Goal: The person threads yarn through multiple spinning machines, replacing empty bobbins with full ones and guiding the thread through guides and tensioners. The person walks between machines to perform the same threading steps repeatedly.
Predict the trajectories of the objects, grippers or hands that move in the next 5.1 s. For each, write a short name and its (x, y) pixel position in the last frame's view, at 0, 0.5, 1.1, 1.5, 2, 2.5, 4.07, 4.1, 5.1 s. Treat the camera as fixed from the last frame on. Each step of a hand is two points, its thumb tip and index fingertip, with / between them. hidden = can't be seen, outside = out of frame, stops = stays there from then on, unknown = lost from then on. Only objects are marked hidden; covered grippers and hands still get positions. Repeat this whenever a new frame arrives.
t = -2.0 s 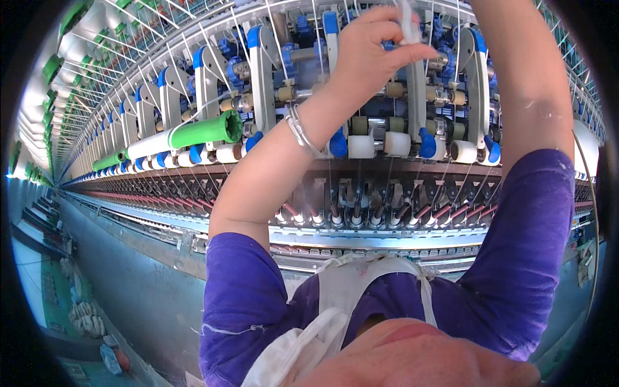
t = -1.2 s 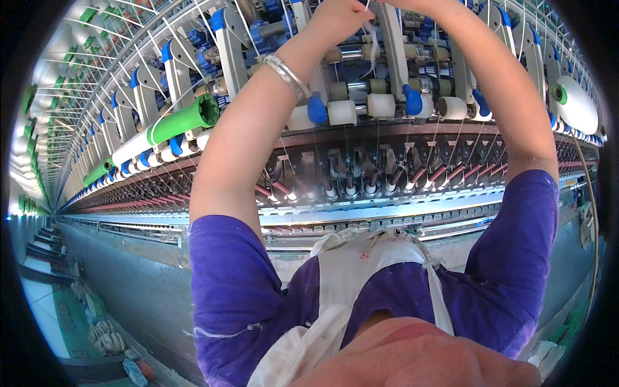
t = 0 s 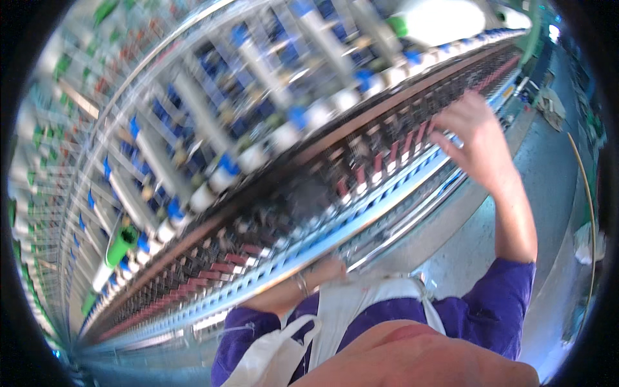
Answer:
full white roving bobbin with green core: (515, 19) (515, 19) (515, 19) (515, 19) (514, 17) (519, 33) hidden hidden hidden
empty green bobbin tube: hidden hidden hidden hidden hidden outside (385, 10) (383, 8) outside
left hand: (344, 277)/(340, 277) (448, 241)/(443, 241) (505, 32)/(506, 35) (457, 3)/outside outside outside outside outside unknown
right hand: (440, 138)/(446, 126) (554, 144)/(553, 138) (535, 65)/(534, 64) (523, 45)/(517, 44) (502, 14)/(495, 13) (531, 60)/(523, 58) outside outside unknown

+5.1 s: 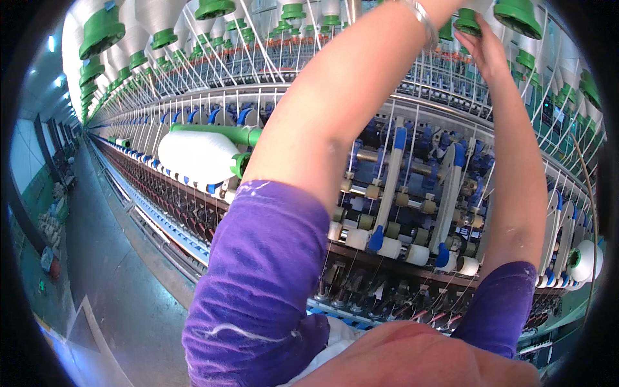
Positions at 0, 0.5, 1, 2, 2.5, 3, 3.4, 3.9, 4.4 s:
left hand: outside (450, 136)/(462, 126) (449, 118)/(450, 130) (439, 192)/(430, 197) (419, 240)/(424, 237) (424, 254)/(428, 252) (332, 348)/(330, 347) (356, 325)/(359, 326) (315, 352)/(311, 351)
right hand: (477, 17)/(465, 15) (453, 65)/(454, 77) (451, 97)/(455, 96) (430, 154)/(435, 160) (440, 169)/(445, 170) (440, 175)/(451, 169) (430, 328)/(432, 323) (395, 385)/(395, 384) outside

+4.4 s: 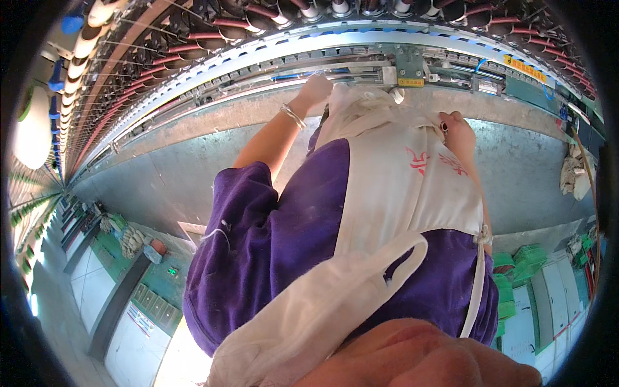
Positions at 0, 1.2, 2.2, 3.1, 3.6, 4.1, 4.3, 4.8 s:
maroon spindle tube with white yarn: hidden (449, 142) (458, 234) (443, 192) (453, 163) (462, 162) (469, 168) (473, 175)
left hand: (334, 89)/(330, 89) (452, 155)/(467, 128) (501, 204)/(490, 215) (342, 40)/(349, 42) (321, 38)/(320, 37) (364, 7)/(361, 12) outside (378, 17)/(369, 6)
right hand: (438, 125)/(443, 122) (475, 131)/(483, 128) (501, 177)/(483, 167) (374, 37)/(369, 38) (373, 19)/(368, 7) (392, 25)/(388, 19) (403, 35)/(395, 33) (409, 56)/(393, 53)

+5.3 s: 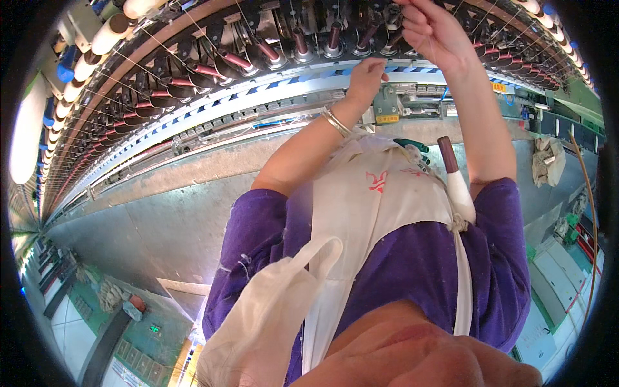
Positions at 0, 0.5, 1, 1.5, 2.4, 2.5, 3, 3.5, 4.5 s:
maroon spindle tube with white yarn: (456, 182) (450, 196) (427, 203) (427, 205) hidden hidden hidden hidden hidden
left hand: (383, 69)/(382, 64) (401, 78)/(418, 89) (417, 139)/(430, 142) (417, 171)/(433, 180) (479, 137)/(473, 136) (467, 123)/(462, 122) (548, 165)/(546, 163) (535, 152)/(532, 147) (561, 181)/(560, 178)
right hand: outside/(400, 4) (404, 30)/(389, 37) unknown

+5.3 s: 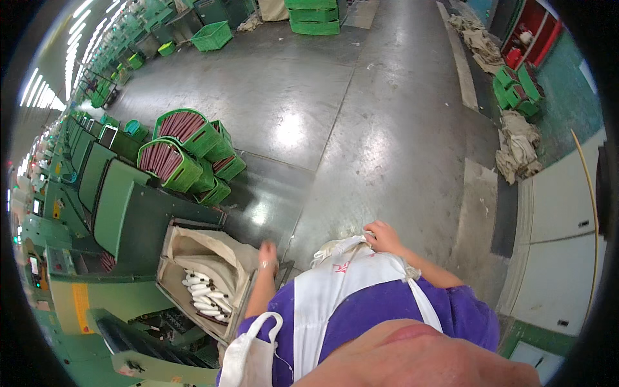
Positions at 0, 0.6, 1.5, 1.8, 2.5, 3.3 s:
left hand: (274, 242)/(271, 242) (239, 157)/(240, 163) (165, 110)/(164, 113) (142, 119)/(141, 122) (110, 155)/(110, 159) (109, 244)/(111, 246)
right hand: (366, 237)/(365, 231) (256, 86)/(255, 88) (190, 67)/(190, 67) (161, 83)/(161, 85) (121, 145)/(122, 146) (99, 236)/(101, 236)

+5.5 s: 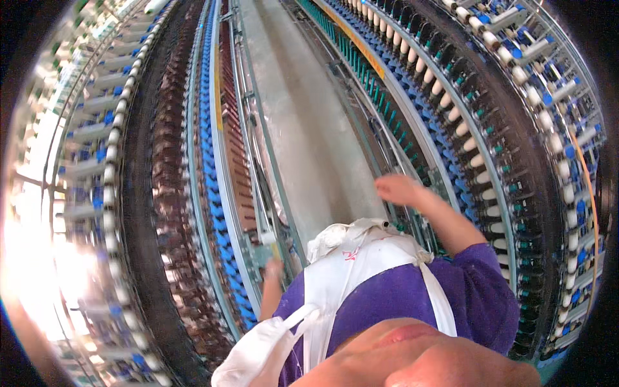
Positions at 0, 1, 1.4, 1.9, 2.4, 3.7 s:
left hand: (280, 260)/(277, 261) (271, 69)/(269, 72) outside outside outside outside
right hand: (381, 194)/(383, 190) outside outside unknown

